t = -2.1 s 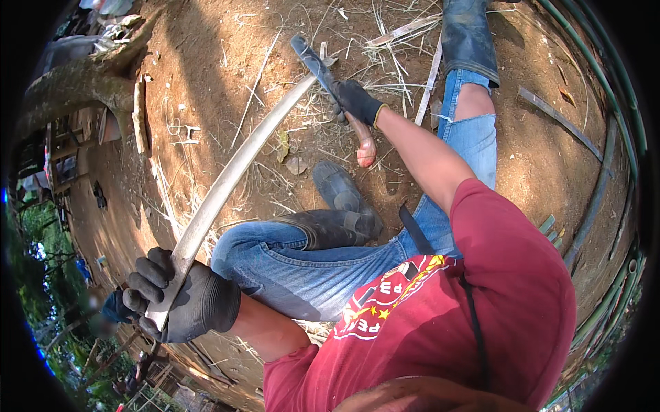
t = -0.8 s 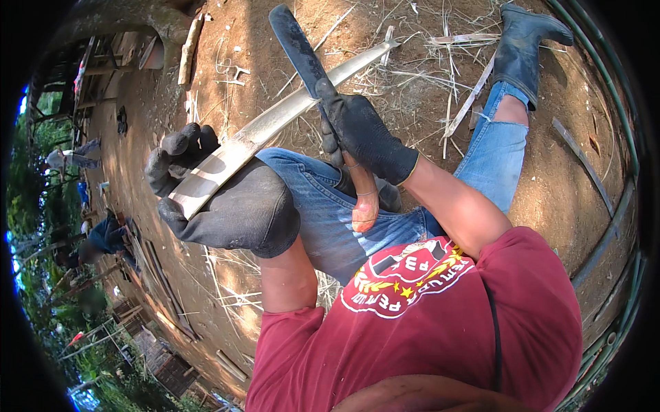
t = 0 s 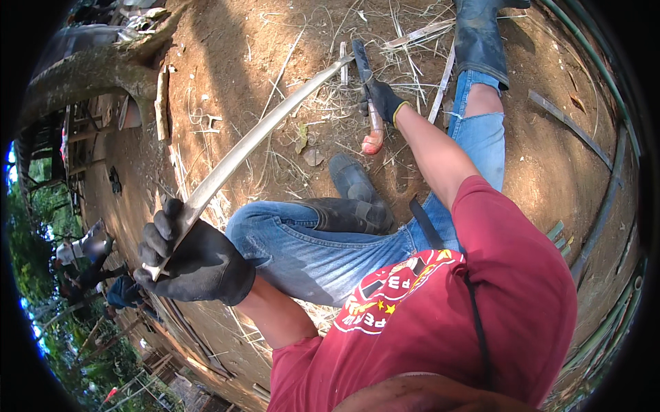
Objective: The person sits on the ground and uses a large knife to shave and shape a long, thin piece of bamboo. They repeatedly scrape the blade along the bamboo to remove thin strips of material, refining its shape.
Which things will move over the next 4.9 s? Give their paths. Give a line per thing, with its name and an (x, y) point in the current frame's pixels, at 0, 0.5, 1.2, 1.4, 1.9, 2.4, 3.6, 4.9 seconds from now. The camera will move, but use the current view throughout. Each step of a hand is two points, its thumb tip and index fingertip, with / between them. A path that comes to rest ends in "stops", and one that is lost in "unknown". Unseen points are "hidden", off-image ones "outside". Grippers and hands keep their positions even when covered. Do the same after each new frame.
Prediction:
large knife with wooden handle: (367, 84) (356, 82) (252, 170) (216, 227) (334, 114) (330, 86) (322, 94) (352, 72)
long thin bamboo strip: (239, 152) (254, 147) (225, 198) (215, 204) (201, 219) (219, 171) (242, 151) (246, 163)
left hand: (139, 273)/(161, 267) (146, 281)/(168, 278) (160, 284)/(155, 261) (167, 282)/(158, 258) (162, 269)/(169, 242) (150, 277)/(150, 241) (148, 294)/(150, 267) (159, 309)/(183, 286)
right hand: (363, 77)/(360, 91) (352, 75)/(355, 91) (255, 176)/(277, 201) (215, 223)/(249, 243) (328, 107)/(334, 128) (348, 88)/(350, 116) (310, 87)/(325, 108) (347, 64)/(348, 81)

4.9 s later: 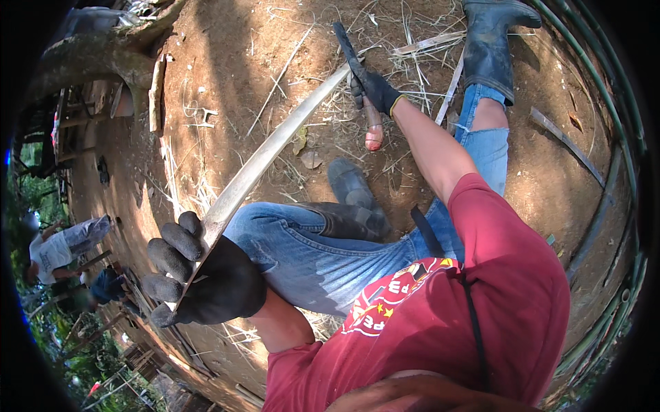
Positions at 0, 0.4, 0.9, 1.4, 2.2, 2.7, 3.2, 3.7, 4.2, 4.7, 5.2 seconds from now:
large knife with wooden handle: (359, 74) (354, 85) (305, 124) (280, 145) (353, 79) (297, 134) (262, 180) (320, 131) (265, 182) (348, 98) (239, 197)
long thin bamboo strip: (258, 163) (260, 177) (241, 196) (231, 204) (257, 158) (236, 207) (223, 230) (250, 207) (238, 202) (256, 185) (254, 181)
left hand: (156, 324)/(183, 298) (177, 349)/(202, 308) (171, 323)/(180, 278) (171, 304)/(174, 252) (160, 322)/(174, 284) (176, 319)/(184, 274) (179, 304)/(185, 257) (184, 326)/(196, 277) (169, 306)/(172, 272) (167, 312)/(181, 295) (171, 304)/(163, 275)
right hand: (354, 66)/(354, 84) (352, 72)/(353, 94) (305, 121)/(312, 156) (284, 146)/(295, 176) (345, 65)/(351, 90) (296, 126)/(306, 161) (255, 173)/(278, 203) (315, 119)/(323, 150) (262, 179)/(282, 206) (341, 86)/(345, 110) (239, 203)/(268, 227)

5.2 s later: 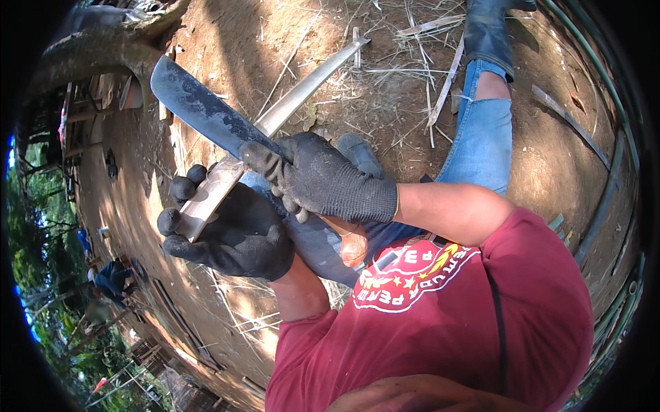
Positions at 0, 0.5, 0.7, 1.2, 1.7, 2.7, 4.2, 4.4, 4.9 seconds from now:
large knife with wooden handle: (253, 147) (373, 64) (368, 61) (294, 102) (364, 66) (275, 114) (313, 120) (276, 153) (417, 97)
long thin bamboo strip: (270, 124) (273, 115) (275, 114) (273, 116) (273, 111) (245, 147) (284, 157) (298, 137) (268, 128)
left hand: (173, 252)/(169, 214) (170, 266)/(168, 226) (164, 273)/(171, 238) (171, 270)/(169, 229) (164, 268)/(170, 231) (178, 270)/(175, 234) (216, 282)/(210, 233) (214, 282)/(215, 233) (167, 256)/(155, 216)
right hand: (253, 149)/(280, 181) (367, 56)/(368, 75) (364, 52)/(365, 71) (289, 98)/(302, 132) (357, 62)/(359, 80) (277, 117)/(306, 153) (307, 111)/(316, 161) (280, 167)/(293, 190) (393, 92)/(400, 99)

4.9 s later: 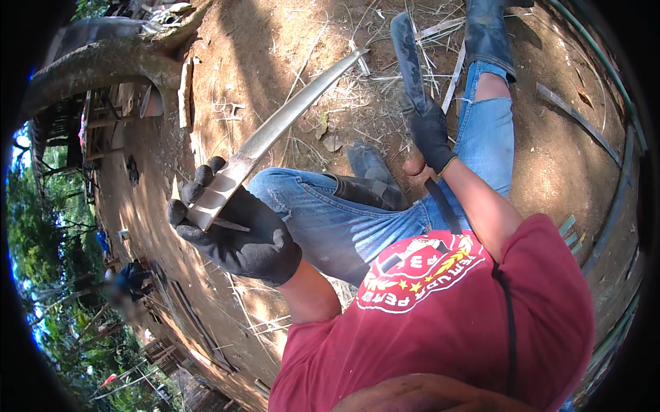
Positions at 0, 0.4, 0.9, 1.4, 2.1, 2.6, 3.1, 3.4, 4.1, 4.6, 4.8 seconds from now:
large knife with wooden handle: (418, 101) (371, 94) (362, 71) (275, 141) (239, 178) (309, 134) (362, 69) (368, 58) (378, 63) (376, 73) (356, 71)
long thin bamboo strip: (268, 134) (260, 125) (273, 122) (259, 154) (273, 125) (286, 112) (284, 114) (284, 108) (290, 106) (251, 138) (243, 146)
left hand: (181, 240)/(172, 205) (167, 236)/(173, 207) (185, 253)/(193, 226) (198, 262)/(203, 221) (183, 247)/(189, 192) (194, 261)/(192, 211) (177, 262)/(180, 221) (180, 256)/(185, 215) (177, 262)/(185, 224) (177, 259)/(182, 216) (179, 260)/(185, 216)
right hand: (393, 98)/(402, 103) (363, 76)/(366, 98) (352, 59)/(361, 80) (278, 152)/(300, 172) (249, 189)/(264, 178) (338, 145)/(325, 117) (380, 80)/(378, 76) (386, 67)/(383, 64) (392, 70)/(390, 70) (367, 66)/(367, 80) (349, 63)/(353, 79)

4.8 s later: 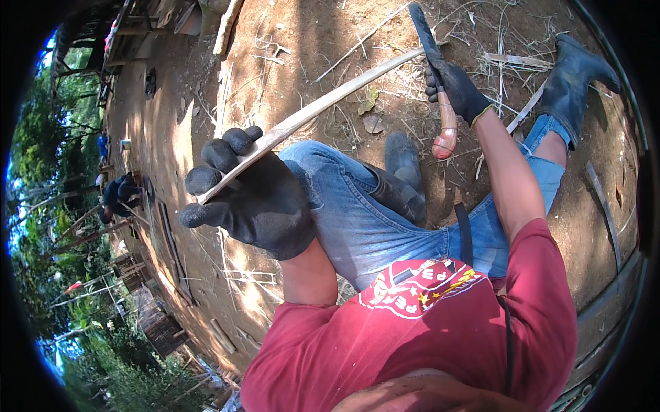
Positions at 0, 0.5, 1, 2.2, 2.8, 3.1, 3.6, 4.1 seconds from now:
large knife with wooden handle: (434, 66) (378, 113) (392, 135) (314, 182) (440, 120) (432, 111) (365, 119) (326, 159)
long thin bamboo strip: (305, 114) (361, 148) (381, 175) (357, 166) (326, 158) (327, 145) (314, 159) (302, 159)
left hand: (185, 233)/(206, 185) (262, 286)/(280, 215) (284, 309)/(302, 229) (274, 274)/(284, 210) (288, 223)/(282, 169) (285, 228)/(272, 171) (300, 208)/(265, 153) (285, 170)/(280, 149)
right hand: (432, 56)/(427, 72) (383, 115)/(383, 164) (389, 136)/(379, 170) (332, 191)/(331, 198) (431, 113)/(429, 132) (435, 92)/(425, 114) (362, 110)/(369, 150) (337, 158)/(343, 192)

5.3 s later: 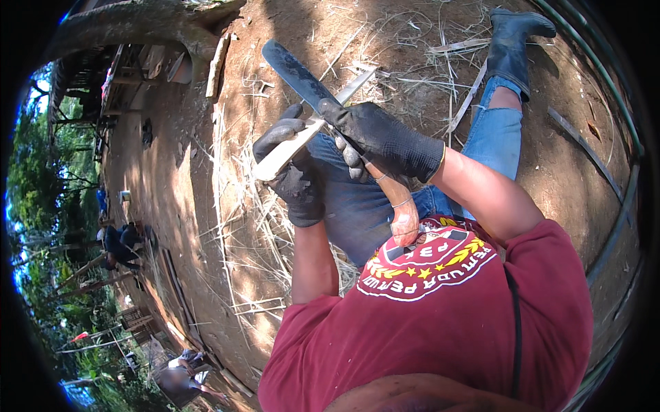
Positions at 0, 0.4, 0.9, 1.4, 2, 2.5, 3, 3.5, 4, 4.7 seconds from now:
large knife with wooden handle: (330, 110) (316, 134) (336, 122) (315, 144) (328, 153) (433, 47) (412, 100) (425, 109) (422, 103) (428, 90)
long thin bamboo strip: (311, 126) (301, 151) (311, 144) (310, 151) (354, 129) (346, 108) (326, 103) (319, 112) (337, 124) (370, 112)
left hand: (297, 148)/(286, 133) (295, 151)/(283, 138) (298, 168)/(294, 148) (311, 162)/(302, 144) (334, 153)/(317, 133) (320, 125)/(302, 107) (323, 105)/(292, 84) (249, 141)/(268, 90) (293, 148)/(294, 116) (401, 135)/(392, 94)
right hand: (323, 112)/(336, 149) (317, 134)/(330, 168) (333, 121)/(345, 159) (322, 140)/(331, 169) (324, 179)/(338, 196) (395, 55)/(398, 52) (400, 102)/(399, 102) (413, 100)/(413, 107) (411, 99)/(410, 102) (420, 82)/(414, 93)

